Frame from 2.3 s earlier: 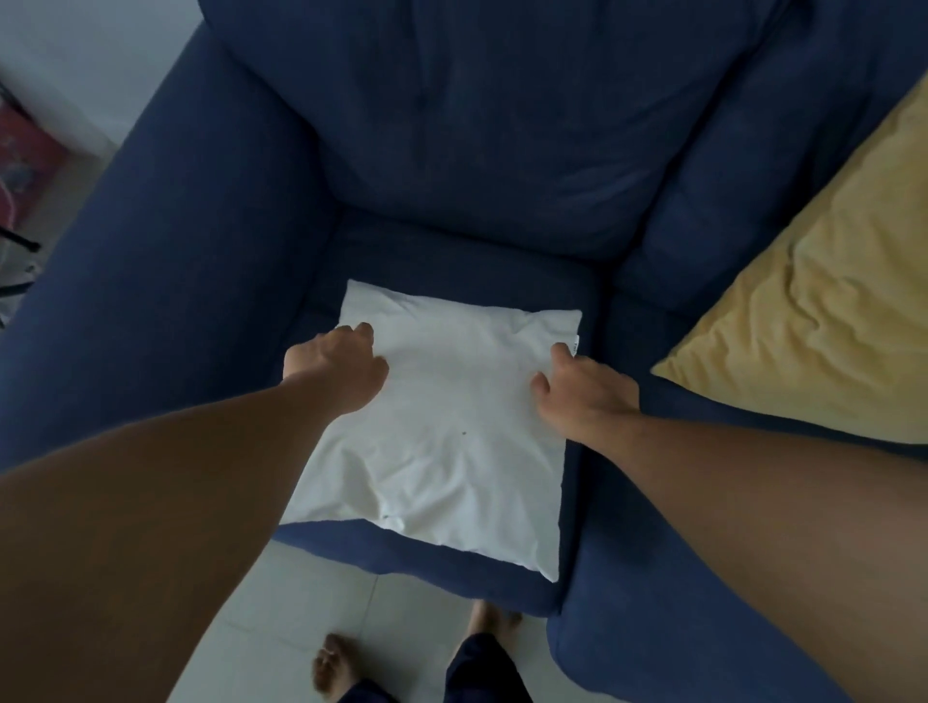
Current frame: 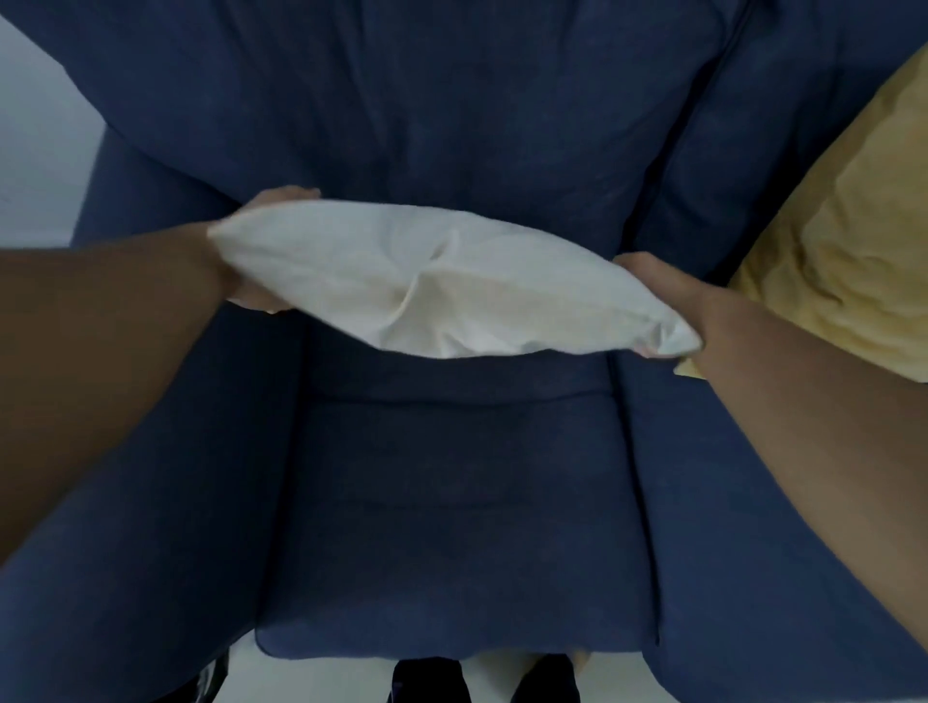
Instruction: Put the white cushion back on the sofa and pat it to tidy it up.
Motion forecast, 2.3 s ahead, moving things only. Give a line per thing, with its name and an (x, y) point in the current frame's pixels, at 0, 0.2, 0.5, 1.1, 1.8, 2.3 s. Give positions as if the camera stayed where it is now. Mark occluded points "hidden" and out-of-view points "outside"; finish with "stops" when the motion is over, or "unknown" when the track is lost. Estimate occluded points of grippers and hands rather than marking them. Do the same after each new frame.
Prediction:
white square cushion: hidden (472, 269) (472, 222) (462, 218) (469, 212) (469, 212)

